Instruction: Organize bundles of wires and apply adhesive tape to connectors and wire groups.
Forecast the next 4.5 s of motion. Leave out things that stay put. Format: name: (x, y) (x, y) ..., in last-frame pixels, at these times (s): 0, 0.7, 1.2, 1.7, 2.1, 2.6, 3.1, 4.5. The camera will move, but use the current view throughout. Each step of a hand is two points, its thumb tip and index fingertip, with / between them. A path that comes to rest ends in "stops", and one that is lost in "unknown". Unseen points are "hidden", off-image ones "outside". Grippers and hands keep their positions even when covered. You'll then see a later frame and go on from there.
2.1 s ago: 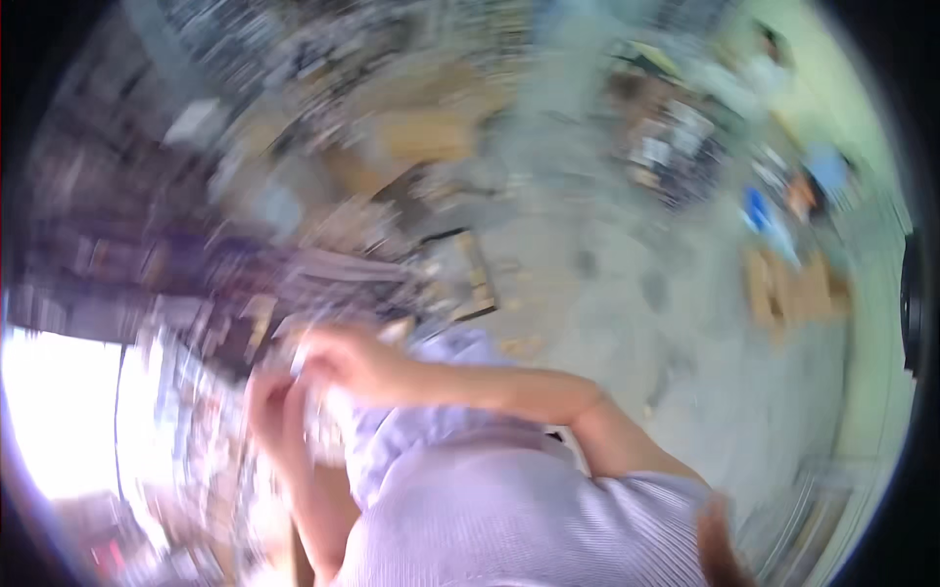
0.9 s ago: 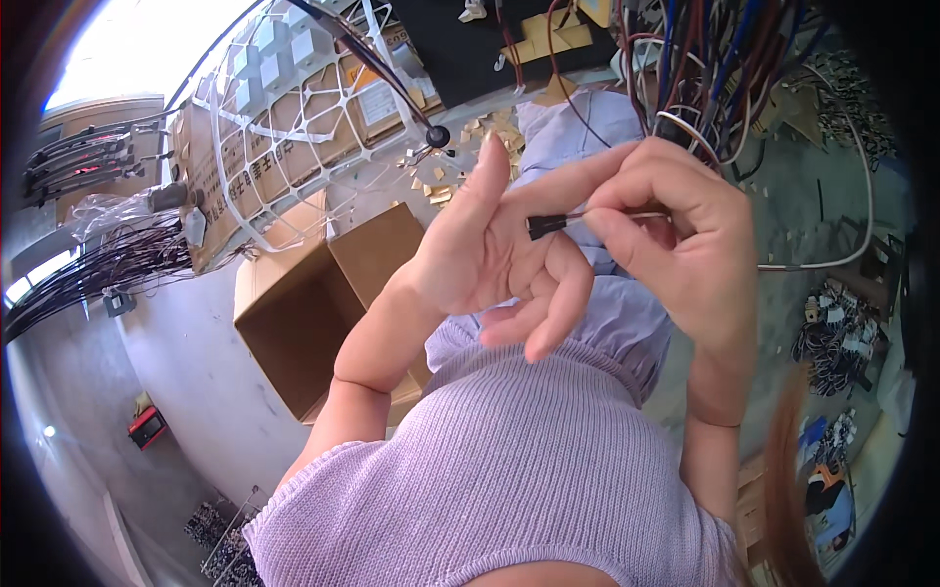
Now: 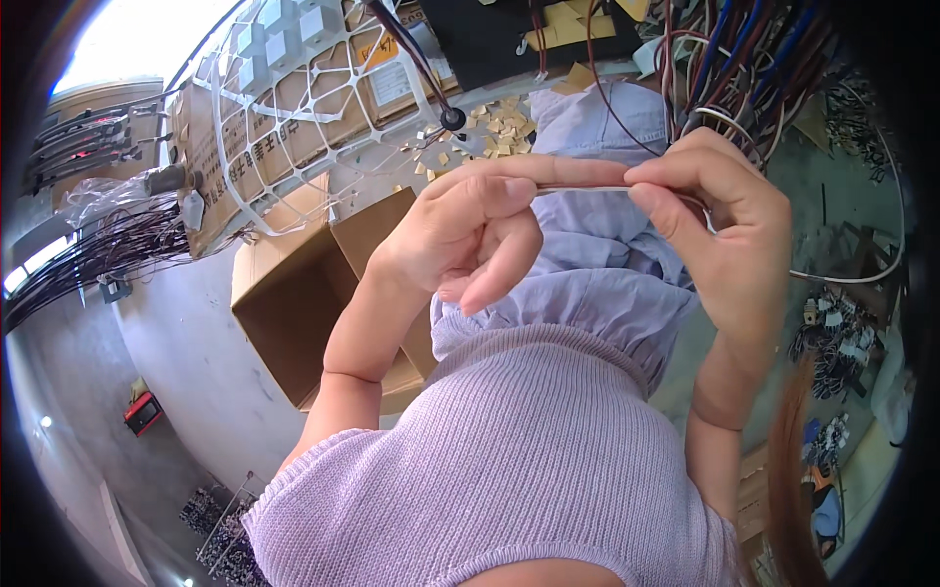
wire harness with red and white lead: (805, 276) (775, 268) (743, 248) (718, 226) (710, 188) (703, 198) (546, 167) (720, 216)
white plastic housing with yellow rim: hidden hidden (680, 190) (635, 187) (604, 175) (614, 193) (603, 206) (631, 190)
black adhesive tape patch: hidden hidden hidden hidden hidden (528, 32) hidden (559, 232)
left hand: (516, 172)/(603, 176) (458, 220)/(545, 215) (480, 286)/(542, 188) (512, 129)/(521, 111) (511, 113)/(516, 106) (513, 114)/(518, 108) (488, 146)/(501, 139) (512, 218)/(508, 219)
right hand: (643, 193)/(639, 175) (584, 217)/(581, 206) (563, 199)/(569, 193) (488, 67)/(484, 56) (522, 35)/(530, 35) (545, 22)/(556, 19) (504, 82)/(484, 71) (569, 235)/(591, 189)

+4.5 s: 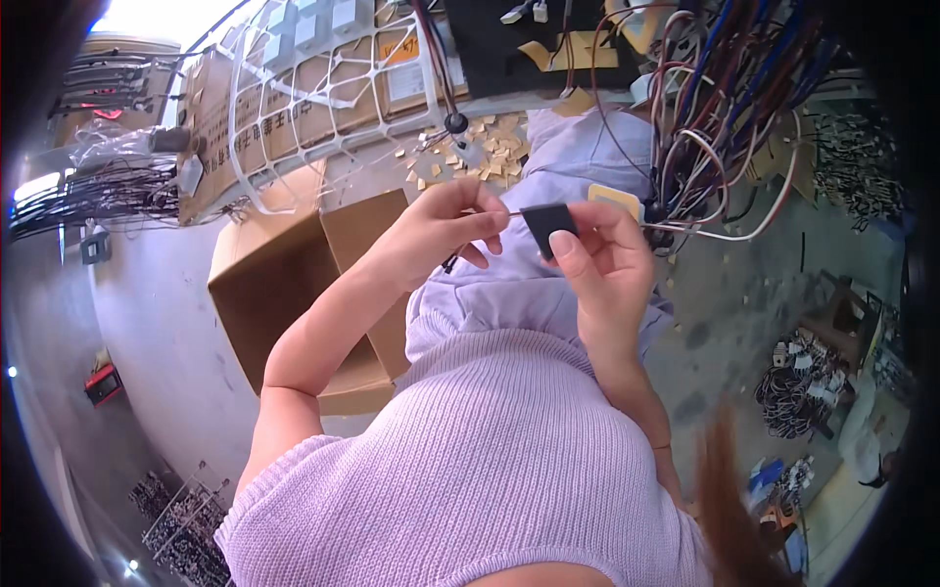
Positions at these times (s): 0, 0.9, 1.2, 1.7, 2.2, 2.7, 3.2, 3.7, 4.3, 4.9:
wire harness with red and white lead: (698, 232) (699, 247) (701, 280) (696, 283) (675, 260) (728, 245) (717, 288) (716, 278) (641, 123) (639, 142)
white plastic housing with yellow rim: (617, 203) hidden hidden hidden (549, 288) (492, 318) (509, 371) (504, 350) (496, 153) (501, 175)
black adhesive tape patch: (548, 229) (534, 216) (536, 203) (536, 213) (413, 335) hidden hidden hidden hidden hidden
left hand: (504, 216)/(499, 218) (521, 219)/(511, 213) (536, 203)/(514, 169) (515, 226)/(520, 206) (535, 290)/(559, 297) (507, 316)/(530, 304) (524, 377)/(547, 354) (529, 358)/(550, 334) (504, 137)/(513, 112) (503, 154)/(518, 147)
right hand: (557, 232)/(581, 194) (556, 213)/(591, 209) (550, 220)/(554, 190) (547, 226)/(556, 206) (457, 338)/(434, 311) (618, 252)/(620, 240) (564, 344)/(575, 333) (559, 320)/(574, 311) (505, 238)/(501, 218) (511, 264)/(490, 246)

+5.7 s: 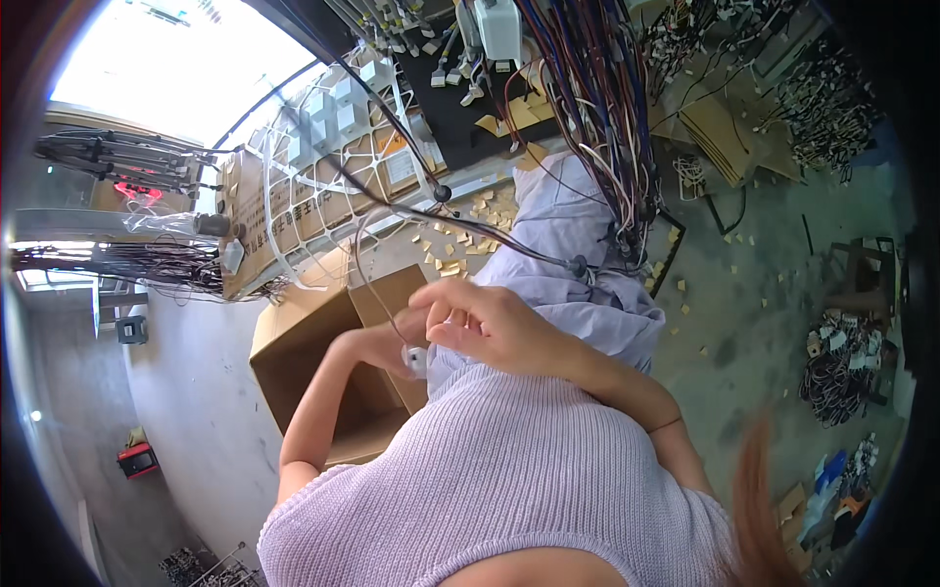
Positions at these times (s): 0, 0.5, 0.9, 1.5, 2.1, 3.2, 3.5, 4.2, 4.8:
wire harness with red and white lead: (411, 216) (406, 224) (312, 298) (394, 132) stops
white plastic housing with yellow rim: (417, 358) (425, 321) (433, 284) (373, 256) stops
wire harness with red and white lead: hidden hidden (651, 177) (497, 246) (567, 228) (589, 206) (568, 177) (590, 172) (622, 198)
white plastic housing with yellow rim: hidden hidden hidden (346, 121) (346, 121) (290, 197) (395, 229) (418, 219) (446, 229)
left hand: (412, 377)/(428, 325) (379, 196)/(409, 210) (188, 245)/(189, 250) (393, 294)/(398, 305) (346, 134)/(333, 102) (296, 197)/(290, 187) (410, 259)/(398, 222) (429, 248)/(420, 212) (454, 256)/(449, 231)
right hand: (437, 344)/(425, 301) (610, 187)/(644, 173) (647, 209)/(650, 206) (666, 174)/(645, 199) (449, 263)/(448, 270) (474, 221)/(465, 206) (468, 225)/(462, 213) (485, 223)/(480, 208) (512, 231)/(498, 221)

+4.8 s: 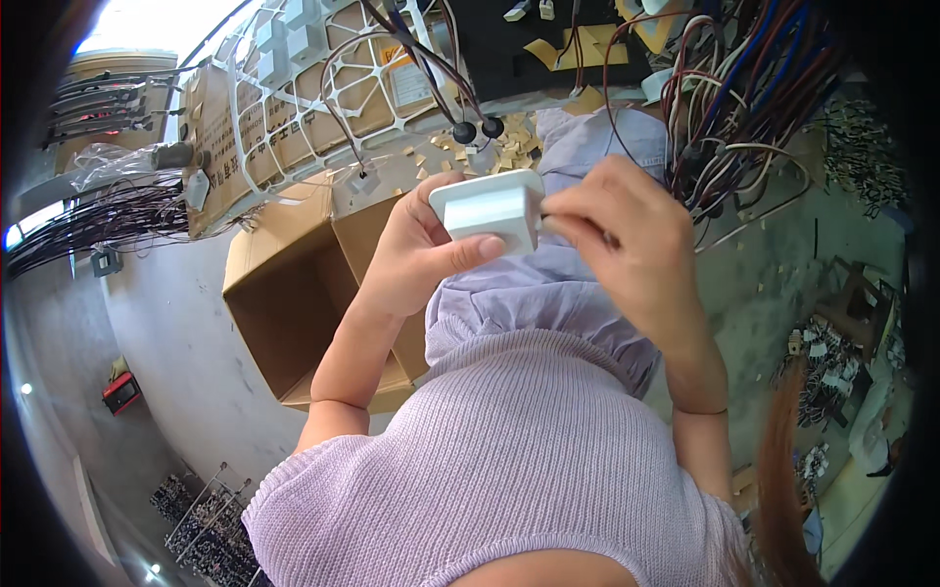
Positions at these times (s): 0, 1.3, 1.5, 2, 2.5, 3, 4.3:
wire harness with red and white lead: (727, 235) (708, 228) (724, 221) (723, 218) (714, 221) (713, 219) (553, 216)
white plastic housing with yellow rim: (489, 211) hidden hidden hidden hidden hidden (625, 262)
left hand: (492, 244)/(483, 199) (513, 207)/(506, 168) (523, 200)/(525, 168) (532, 216)/(541, 197) (537, 222)/(544, 210) (453, 151)/(602, 206) (469, 206)/(548, 212)
right hand: (573, 220)/(560, 208) (574, 210)/(583, 214) (584, 207)/(588, 212) (581, 211)/(582, 220) (573, 226)/(573, 232) (571, 240)/(577, 238) (603, 222)/(602, 212)

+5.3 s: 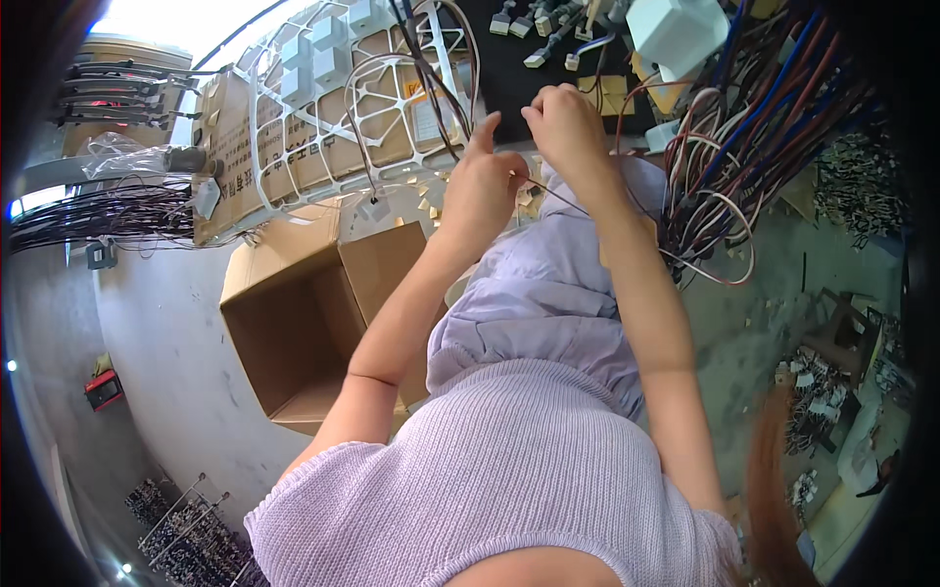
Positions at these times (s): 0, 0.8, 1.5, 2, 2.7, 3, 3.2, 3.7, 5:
wire harness with red and white lead: (683, 264) (583, 212) (589, 275) (598, 258) (674, 263) (675, 267) (674, 269) (675, 273) (686, 288)
white plastic housing with yellow rim: (624, 242) (616, 252) (653, 271) (615, 277) (646, 272) (645, 274) hidden hidden (518, 320)
black adhesive tape patch: hidden (556, 94) (545, 170) (567, 232) (540, 244) (532, 249) (541, 238) (549, 239) (453, 350)
left hand: (517, 183)/(525, 173) (513, 177)/(516, 170) (524, 254)/(528, 244) (509, 230)/(507, 219) (529, 235)/(522, 235) (524, 235)/(520, 237) (525, 236)/(520, 235) (537, 253)/(522, 202) (548, 341)/(553, 321)
right hand: (523, 109)/(536, 105) (572, 87)/(558, 81) (563, 159)/(560, 152) (583, 201)/(573, 198) (546, 228)/(555, 217) (540, 229)/(557, 196) (552, 216)/(583, 160) (547, 259)/(559, 231) (580, 310)/(570, 287)

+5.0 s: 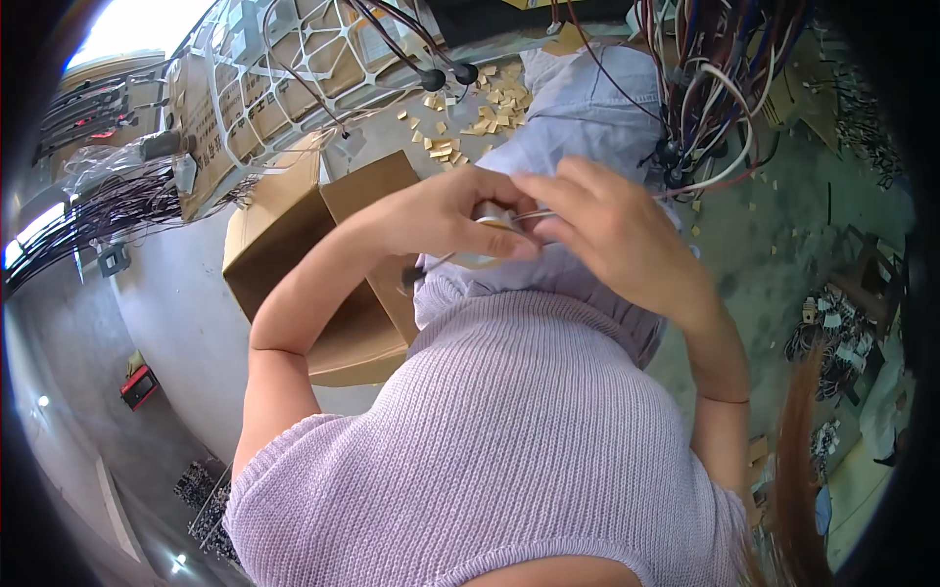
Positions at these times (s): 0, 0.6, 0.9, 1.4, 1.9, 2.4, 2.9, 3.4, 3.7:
wire harness with red and white lead: (698, 185) (718, 200) (725, 211) (660, 94) (648, 80) (637, 81) (663, 218) (368, 266) (196, 296)
white plastic housing with yellow rim: (492, 235) (547, 323) (547, 334) (497, 133) (503, 120) (502, 125) (404, 209) (462, 222) (397, 242)
left hand: (528, 257)/(536, 233) (554, 341)/(577, 311) (548, 350)/(577, 321) (518, 108)/(525, 86) (499, 91)/(499, 76) (498, 102)/(509, 98) (412, 233)/(431, 173) (131, 335)/(164, 346) (71, 377)/(77, 362)
right hand: (562, 215)/(544, 187) (588, 309)/(597, 293) (596, 315)/(615, 305) (563, 230)/(599, 212) (508, 195)/(535, 179) (512, 212)/(542, 184) (674, 302)/(655, 266) (596, 46)/(594, 31) (755, 62)/(742, 80)

